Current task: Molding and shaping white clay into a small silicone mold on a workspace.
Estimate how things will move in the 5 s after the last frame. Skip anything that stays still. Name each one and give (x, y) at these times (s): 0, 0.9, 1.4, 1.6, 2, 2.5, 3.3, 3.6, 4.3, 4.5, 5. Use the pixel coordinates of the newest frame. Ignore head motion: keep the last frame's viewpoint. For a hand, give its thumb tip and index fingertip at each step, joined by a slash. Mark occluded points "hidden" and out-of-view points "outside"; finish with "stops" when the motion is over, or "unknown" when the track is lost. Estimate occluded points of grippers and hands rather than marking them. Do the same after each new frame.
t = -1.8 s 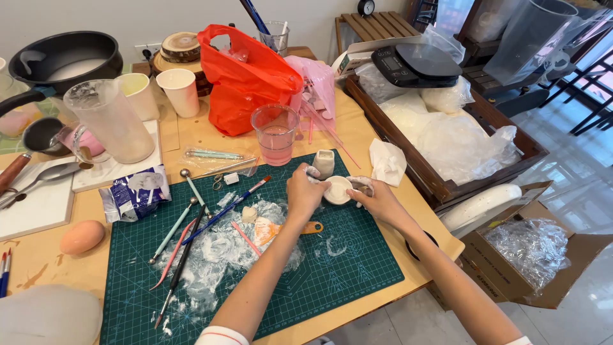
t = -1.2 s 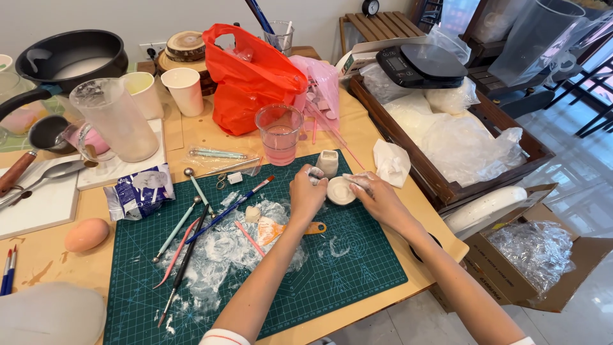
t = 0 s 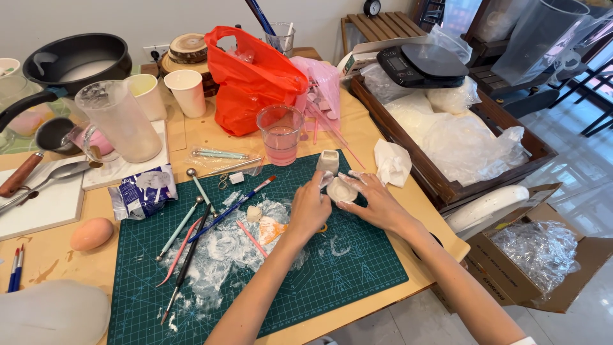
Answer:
left hand: (321, 194)/(323, 172) (322, 192)/(319, 176) (325, 197)/(323, 182) (320, 198)/(318, 180) (321, 217)/(332, 186) (268, 192)/(251, 159) (121, 204)/(133, 184) (150, 204)/(140, 190) (162, 197)/(155, 185) (164, 199)/(156, 187) (183, 195)/(167, 172)
right hand: (341, 207)/(341, 176) (340, 211)/(346, 167) (347, 216)/(342, 168) (351, 208)/(349, 174) (350, 210)/(350, 175) (359, 188)/(364, 155) (240, 230)/(231, 220) (271, 208)/(269, 190) (315, 152)/(317, 145) (323, 150)/(320, 147) (333, 133)/(325, 134)

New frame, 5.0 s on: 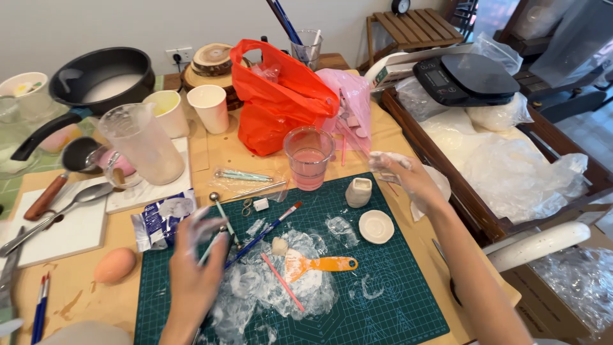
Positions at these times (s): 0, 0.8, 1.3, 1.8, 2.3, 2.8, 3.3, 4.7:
left hand: (223, 236)/(206, 209) (317, 192)/(316, 165) (327, 165)/(328, 132) (346, 194)/(363, 163) (348, 200)/(369, 170) (341, 206)/(362, 176) (347, 201)/(364, 174) (364, 206)/(382, 184)
right hand: (381, 161)/(369, 158) (426, 167)/(390, 161) (403, 168)/(384, 161) (365, 204)/(364, 181) stops

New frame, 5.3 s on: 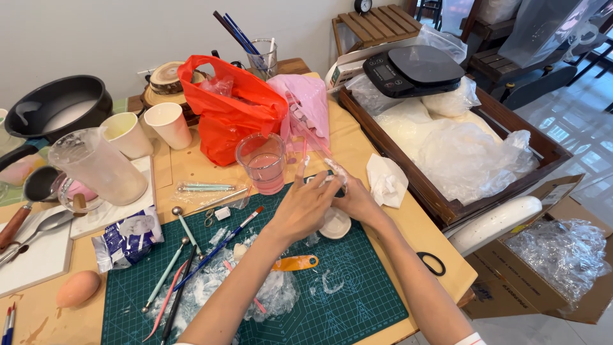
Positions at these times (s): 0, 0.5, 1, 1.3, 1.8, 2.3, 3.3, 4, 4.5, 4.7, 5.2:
small clay vase with square opening: (317, 190) (317, 190) (317, 190) (317, 190) (317, 190) (318, 189) (329, 169) (335, 162) (329, 168) (328, 166) (341, 160)
left hand: (319, 205)/(337, 178) (310, 224)/(289, 180) (313, 222)/(289, 187) (310, 220)/(287, 188) (311, 217)/(289, 186) (304, 215)/(292, 183) (302, 203)/(292, 174) (336, 194)/(300, 159) (324, 190)/(302, 162) (326, 188)/(299, 157) (314, 197)/(290, 162)
right hand: (326, 201)/(328, 159) (317, 202)/(327, 161) (320, 204)/(326, 163) (319, 203)/(325, 163) (320, 206)/(322, 170) (318, 202)/(320, 182) (334, 175)/(330, 169) (347, 164)/(330, 162) (348, 164)/(327, 166) (347, 164)/(328, 165) (345, 166)/(338, 159)

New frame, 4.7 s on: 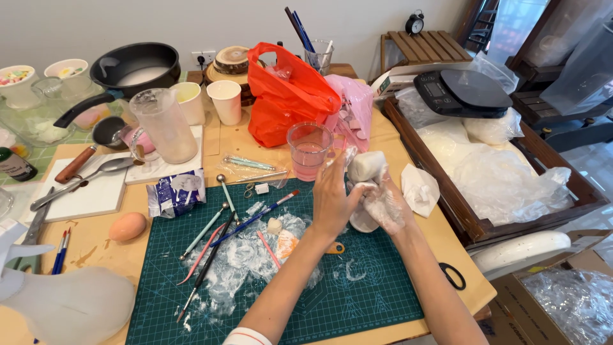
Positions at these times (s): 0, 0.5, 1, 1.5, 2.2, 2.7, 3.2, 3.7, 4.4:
small clay vase with square opening: (367, 167) (379, 164) (352, 179) (347, 175) (344, 178) (347, 177) (345, 178) stops
left hand: (365, 185)/(348, 150) (356, 188)/(342, 152) (263, 223)/(254, 197) (237, 232)/(231, 211) (241, 239)/(237, 220) (241, 240)/(236, 219) (240, 238)/(236, 219) (239, 239)/(234, 219) (227, 235)/(221, 215)
right hand: (385, 169)/(364, 167) (384, 169)/(377, 163) (350, 188)/(352, 168) (345, 187)/(348, 161) (347, 193)/(355, 164) (345, 192)/(347, 169) (331, 194)/(353, 172) (336, 188)/(356, 178) (337, 197)/(351, 170)

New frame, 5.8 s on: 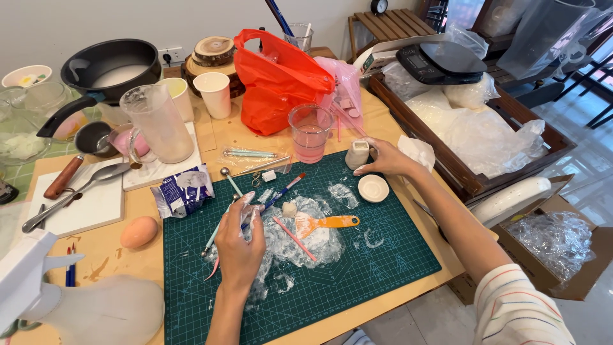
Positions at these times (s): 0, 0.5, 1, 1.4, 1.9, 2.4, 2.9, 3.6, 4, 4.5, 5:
small clay vase with square opening: (357, 154) (356, 154) (356, 154) (356, 154) (356, 154) (356, 154) (356, 154) (356, 154) (356, 154) (357, 152) (367, 141)
small white block with metal key ring: (266, 176) (266, 176) (266, 176) (266, 178) (299, 191) (319, 205) (347, 162) (351, 138) stops
left hand: (256, 215)/(247, 198) (255, 216)/(245, 198) (257, 218)/(248, 201) (256, 219)/(248, 201) (263, 212)/(251, 194) (305, 203)/(296, 180) (315, 191)/(302, 170) (278, 197)/(269, 181) (276, 195)/(267, 179) (269, 196)/(261, 181) (269, 195)/(261, 182)
right hand: (357, 174)/(354, 147) (359, 175)/(359, 148) (319, 167)/(311, 154) (274, 180)/(268, 169) (312, 198)/(308, 191) (329, 203)/(330, 190) (350, 175)/(346, 164) (360, 147)/(357, 139) (369, 164)/(371, 135) (347, 167)/(362, 147) (355, 153)/(367, 140)

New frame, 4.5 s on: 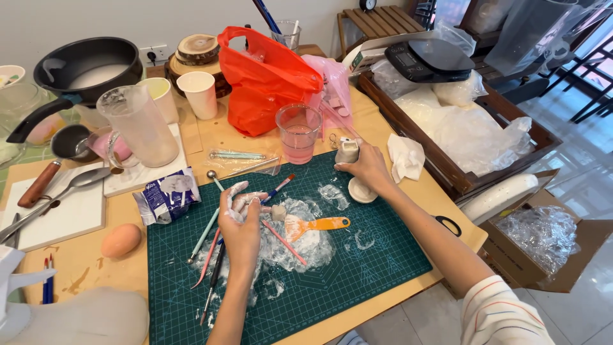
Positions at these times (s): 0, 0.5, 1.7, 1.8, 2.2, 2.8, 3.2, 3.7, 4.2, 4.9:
small clay vase with square opening: (347, 152) (357, 142) (314, 181) (314, 182) (310, 182) (315, 180) (358, 143) (357, 147) stops
left hand: (256, 199)/(247, 184) (256, 198)/(248, 184) (310, 199)/(273, 155) (311, 199)/(274, 155) (310, 203)/(273, 156) (294, 195)/(262, 155) (270, 185)/(251, 161) (270, 185)/(259, 168) (270, 186)/(260, 170) (270, 190)/(260, 174)
right hand: (337, 168)/(351, 148) (345, 154)/(357, 141) (321, 176)/(309, 178) (321, 176)/(309, 179) (318, 176)/(307, 179) (321, 176)/(308, 173) (346, 156)/(366, 122) (346, 161)/(370, 127) (347, 154)/(361, 146) (351, 165)/(344, 143)

